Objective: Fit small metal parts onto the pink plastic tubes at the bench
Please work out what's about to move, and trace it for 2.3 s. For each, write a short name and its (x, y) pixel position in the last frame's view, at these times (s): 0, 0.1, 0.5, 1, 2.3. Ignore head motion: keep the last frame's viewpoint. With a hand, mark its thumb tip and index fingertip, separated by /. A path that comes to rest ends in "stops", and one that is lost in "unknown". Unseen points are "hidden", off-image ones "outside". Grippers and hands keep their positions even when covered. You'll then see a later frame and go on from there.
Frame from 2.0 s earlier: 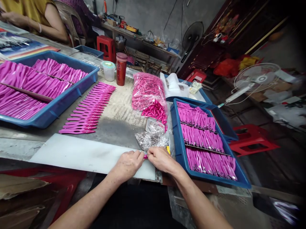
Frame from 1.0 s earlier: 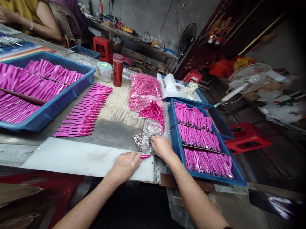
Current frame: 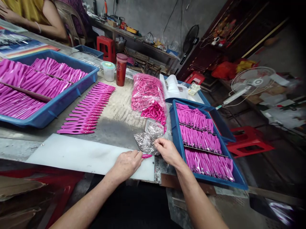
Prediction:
right hand: (156, 143)/(156, 149) (154, 147)/(155, 152) (150, 155)/(148, 161) (150, 157)/(147, 162) (150, 154)/(150, 156)

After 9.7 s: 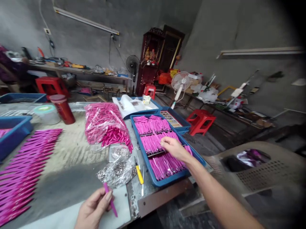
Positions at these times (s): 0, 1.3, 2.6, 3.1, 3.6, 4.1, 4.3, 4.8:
long pink plastic piece: (162, 141) (116, 200) (117, 201) (116, 202) (116, 202) (116, 202) (116, 203) (114, 204)
right hand: (161, 143)/(162, 148) (116, 201)/(118, 209) (116, 201)/(119, 211) (116, 202)/(118, 211) (116, 202)/(117, 212) (116, 202)/(117, 213) (115, 203)/(117, 213) (114, 203)/(119, 212)

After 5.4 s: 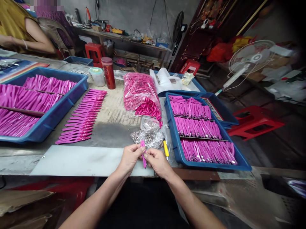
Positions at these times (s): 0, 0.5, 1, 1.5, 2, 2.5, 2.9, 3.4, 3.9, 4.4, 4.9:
long pink plastic piece: (143, 154) (141, 154) (141, 144) (142, 145) (142, 157) (142, 157) (142, 158) (144, 148) (143, 145) (133, 139) (133, 138)
long pink plastic piece: (144, 154) (143, 154) (142, 144) (143, 145) (144, 157) (144, 158) (144, 159) (146, 148) (144, 145) (134, 139) (134, 138)
left hand: (147, 148)/(144, 152) (145, 151)/(145, 156) (144, 147)/(146, 150) (144, 148)/(146, 152) (149, 150)/(144, 156) (149, 150)/(144, 155) (150, 151)/(145, 156) (147, 149)/(148, 151) (142, 146)/(143, 148) (132, 141)/(134, 140) (132, 140)/(133, 138)
right hand: (144, 153)/(145, 159) (148, 149)/(147, 150) (145, 143)/(143, 148) (145, 145)/(143, 149) (147, 143)/(149, 148) (146, 142)/(149, 146) (147, 143)/(149, 148) (147, 142)/(149, 149) (145, 141)/(146, 147) (146, 122)/(146, 127) (144, 106)/(141, 107)

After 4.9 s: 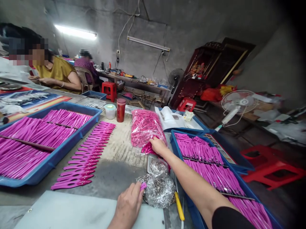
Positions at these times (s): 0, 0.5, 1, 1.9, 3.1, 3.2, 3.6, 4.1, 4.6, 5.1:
long pink plastic piece: (142, 187) (143, 188) (150, 202) (156, 217) (157, 227) (157, 227) (157, 226) (157, 227) (155, 221) (151, 213)
long pink plastic piece: (144, 187) (145, 188) (152, 202) (157, 218) hidden hidden hidden hidden hidden hidden
short dark pink plastic piece: hidden (155, 147) (164, 191) (165, 212) (165, 224) (165, 225) (165, 225) (164, 226) (161, 220) (156, 212)
left hand: (142, 190)/(143, 186) (142, 191)/(144, 188) (149, 206)/(150, 199) (155, 221)/(154, 215) outside/(157, 226) outside/(157, 227) outside/(156, 227) outside/(156, 225) (155, 225)/(154, 219) (150, 215)/(149, 212)
right hand: (153, 143)/(149, 143) (154, 149)/(152, 146) (166, 184)/(165, 189) (168, 204)/(167, 208) (163, 228)/(159, 223) outside/(158, 225) outside/(157, 224) outside/(156, 225) (161, 227)/(155, 215) (170, 193)/(166, 192)

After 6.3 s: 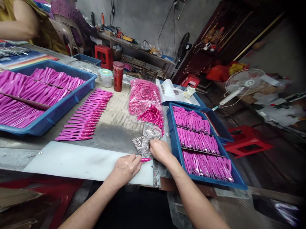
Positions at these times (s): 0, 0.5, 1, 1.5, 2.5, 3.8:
right hand: (152, 145)/(151, 146) (153, 144)/(153, 147) (148, 156)/(150, 163) (147, 158)/(147, 163) (152, 145)/(152, 148) (152, 144)/(152, 147)

